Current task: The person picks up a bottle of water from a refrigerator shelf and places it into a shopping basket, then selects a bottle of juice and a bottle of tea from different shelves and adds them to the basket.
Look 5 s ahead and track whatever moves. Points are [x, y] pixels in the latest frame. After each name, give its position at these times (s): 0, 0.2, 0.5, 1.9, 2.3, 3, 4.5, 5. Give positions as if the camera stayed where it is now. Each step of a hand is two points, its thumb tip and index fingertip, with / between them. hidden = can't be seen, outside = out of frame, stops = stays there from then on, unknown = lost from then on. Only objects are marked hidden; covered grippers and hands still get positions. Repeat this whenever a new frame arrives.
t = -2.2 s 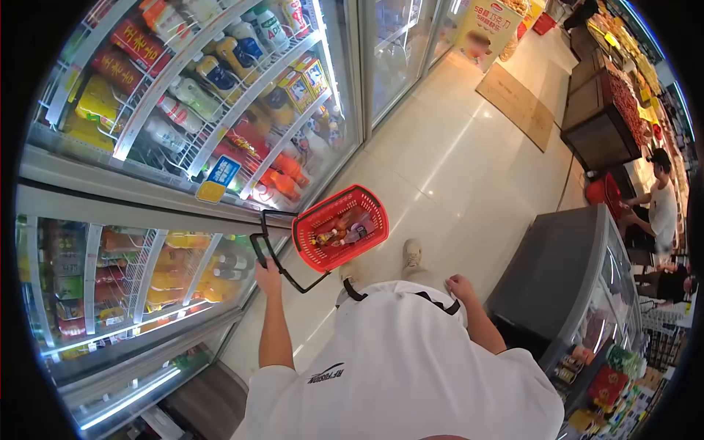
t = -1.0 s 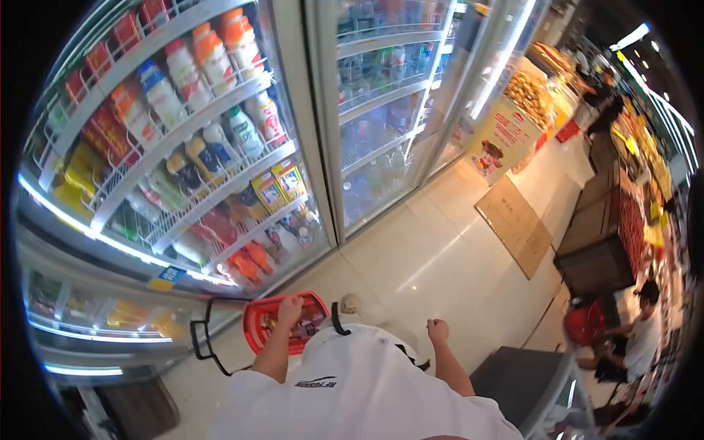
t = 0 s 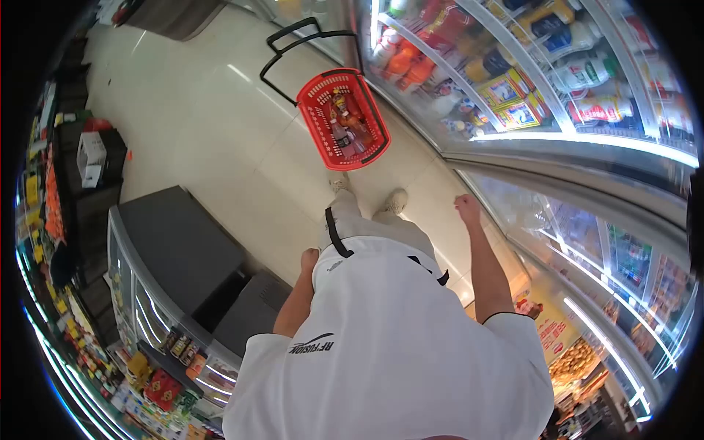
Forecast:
clear water bottle with green label: [342, 139] [342, 139] [342, 139] [334, 138] [326, 140] [262, 144] [379, 138] [396, 148]
glass refrigerator door with gray frame: [583, 253] [583, 253] [583, 253] [583, 253] [583, 253] [583, 253] [630, 254] [616, 257]
left hand: [317, 248]/[316, 252] [303, 233]/[304, 235] [305, 212]/[300, 216] [316, 188]/[301, 191] [309, 186]/[296, 190] [268, 158]/[253, 133] [378, 160]/[367, 137] [299, 176]/[281, 160]
right hand: [457, 199]/[456, 200] [416, 186]/[420, 187] [375, 163]/[379, 163] [328, 138]/[327, 137] [321, 140]/[318, 129] [240, 140]/[250, 127] [617, 219]/[604, 227] [616, 237]/[611, 234]

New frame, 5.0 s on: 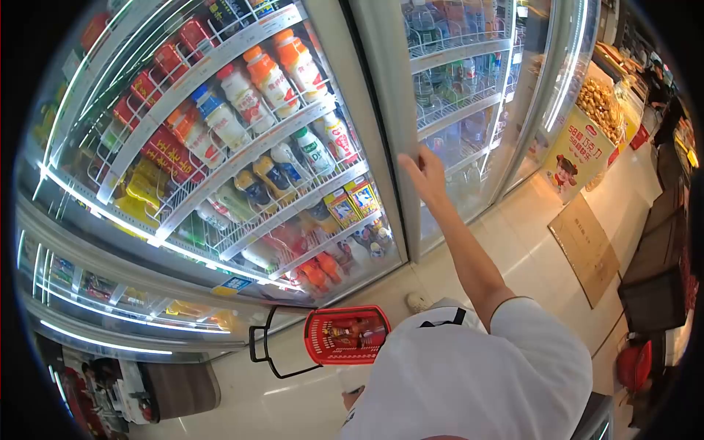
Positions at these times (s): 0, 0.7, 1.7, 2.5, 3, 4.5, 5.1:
clear water bottle with green label: [364, 312] [381, 298] [467, 173] [481, 131] [459, 114] [444, 82] [436, 76]
glass refrigerator door with gray frame: [462, 110] [562, 179] [588, 156] [587, 129] [592, 135] [595, 139] [597, 139]
left hand: [362, 386]/[345, 393] [389, 301]/[377, 299] [463, 157]/[479, 158] [487, 119]/[492, 121] [483, 115]/[465, 105] [463, 86]/[439, 75] [455, 81]/[425, 71]
right hand: [402, 158]/[408, 156] [589, 263]/[602, 255] [630, 239]/[630, 239] [643, 244]/[639, 242] [645, 237]/[642, 239] [645, 243]/[644, 247] [648, 233]/[644, 233]

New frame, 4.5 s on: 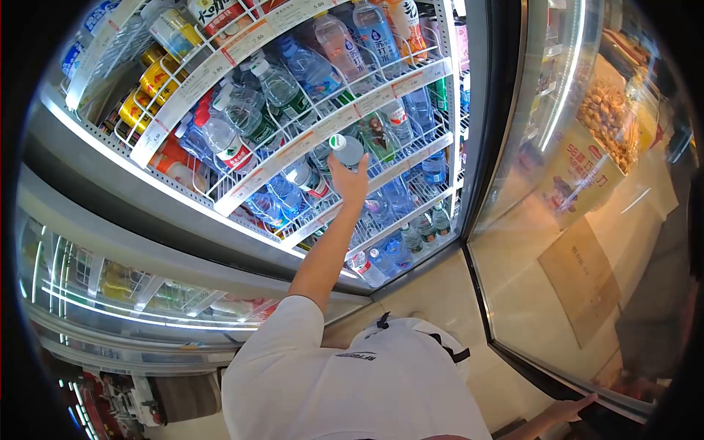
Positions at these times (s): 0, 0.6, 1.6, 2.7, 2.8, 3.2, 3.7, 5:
clear water bottle with green label: [348, 151] [345, 138] [356, 139] [357, 156] [358, 156] [358, 155] [353, 149] [353, 149]
glass refrigerator door with gray frame: [583, 214] [582, 223] [577, 223] [576, 224] [578, 225] [577, 228] [570, 237] [533, 319]
left hand: [367, 158]/[332, 150] [362, 146]/[323, 140] [381, 157]/[367, 129] [360, 139]/[344, 113] [359, 141]/[344, 114] [352, 151]/[346, 123] [376, 296]/[376, 277] [352, 419]/[353, 408]
right hand: [596, 393]/[600, 387] [598, 396]/[601, 381] [591, 393]/[600, 384] [597, 394]/[603, 386] [598, 394]/[603, 386] [596, 394]/[602, 388] [591, 399]/[595, 388] [393, 431]/[438, 433]

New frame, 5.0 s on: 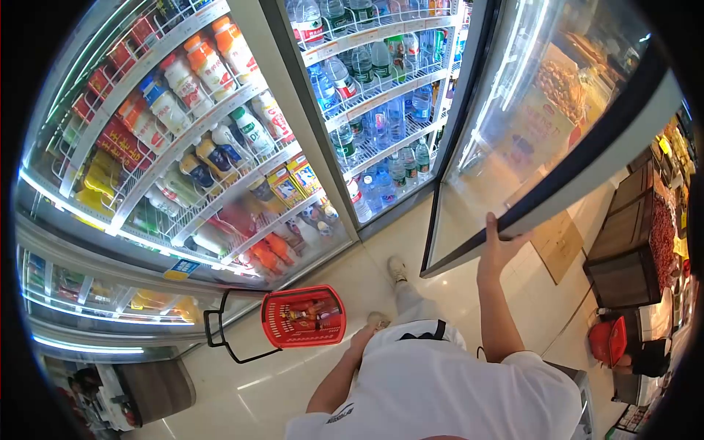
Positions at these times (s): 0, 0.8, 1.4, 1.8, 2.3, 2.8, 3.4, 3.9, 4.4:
glass refrigerator door with gray frame: [539, 137] [408, 109] [396, 104] stops
left hand: [381, 335]/[378, 323] [347, 373]/[345, 372] [354, 358]/[354, 356] [358, 345]/[356, 346] [400, 303]/[397, 306] [424, 291]/[414, 296] [435, 291]/[431, 293] [441, 294]/[436, 297] [440, 295]/[437, 298]
right hand: [493, 216]/[525, 214] [367, 156]/[366, 157] [405, 251]/[409, 249] [495, 322]/[498, 330] [456, 225]/[457, 225] [462, 245]/[456, 243] [490, 236]/[493, 238] [473, 242]/[474, 243] [477, 240]/[482, 240]

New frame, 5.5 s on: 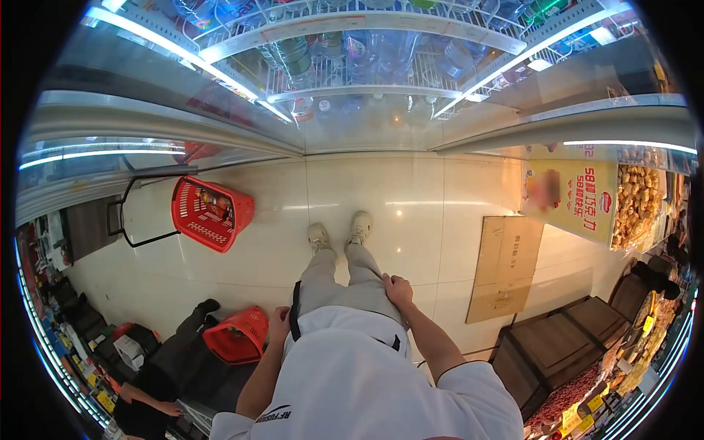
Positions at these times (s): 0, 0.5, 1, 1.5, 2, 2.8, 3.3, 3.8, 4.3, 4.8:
red wheeled shopping basket with black pull handle: [211, 213] [211, 213] [211, 213] [211, 213] [211, 213] [200, 219] [202, 213] [184, 213] [182, 214] [193, 215]
left hand: [289, 311]/[287, 308] [278, 306]/[278, 304] [236, 293]/[237, 292] [198, 321]/[200, 321] [213, 335]/[216, 337] [160, 333]/[162, 332] [179, 345]/[184, 345] [166, 326]/[171, 327] [129, 299]/[131, 299] [118, 288]/[121, 288]
right hand: [386, 275]/[390, 284] [385, 259]/[390, 263] [373, 243]/[381, 246] [259, 258]/[271, 255] [192, 231]/[202, 226] [103, 219]/[118, 216] [110, 215]/[117, 212] [105, 227]/[110, 228] [104, 224]/[109, 222] [110, 220]/[114, 220]

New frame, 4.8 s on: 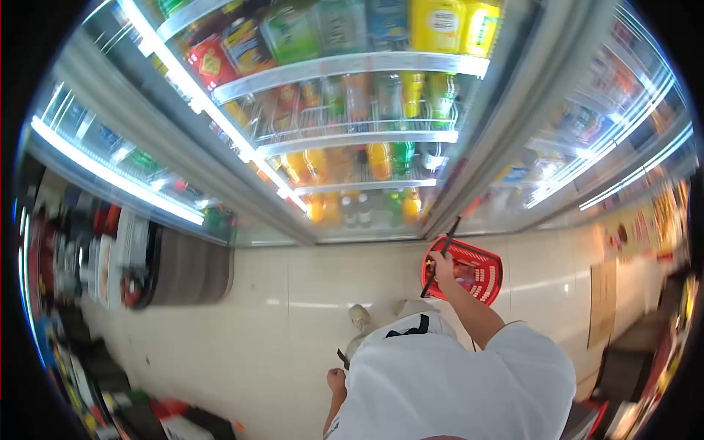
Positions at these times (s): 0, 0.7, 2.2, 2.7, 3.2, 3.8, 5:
red wheeled shopping basket with black pull handle: [464, 273] [464, 284] [458, 290] [451, 293] [441, 300] [423, 293] [343, 297]
left hand: [340, 368]/[340, 368] [337, 323]/[337, 324] [328, 358]/[326, 357] [310, 417]/[312, 417] [309, 405]/[310, 406] [235, 358]/[236, 357] [196, 329]/[199, 329]
right hand: [435, 252]/[436, 254] [431, 310]/[444, 297] [410, 332]/[413, 328] [376, 323]/[381, 319] [372, 317]/[376, 318] [333, 307]/[333, 307] [229, 300]/[230, 305]

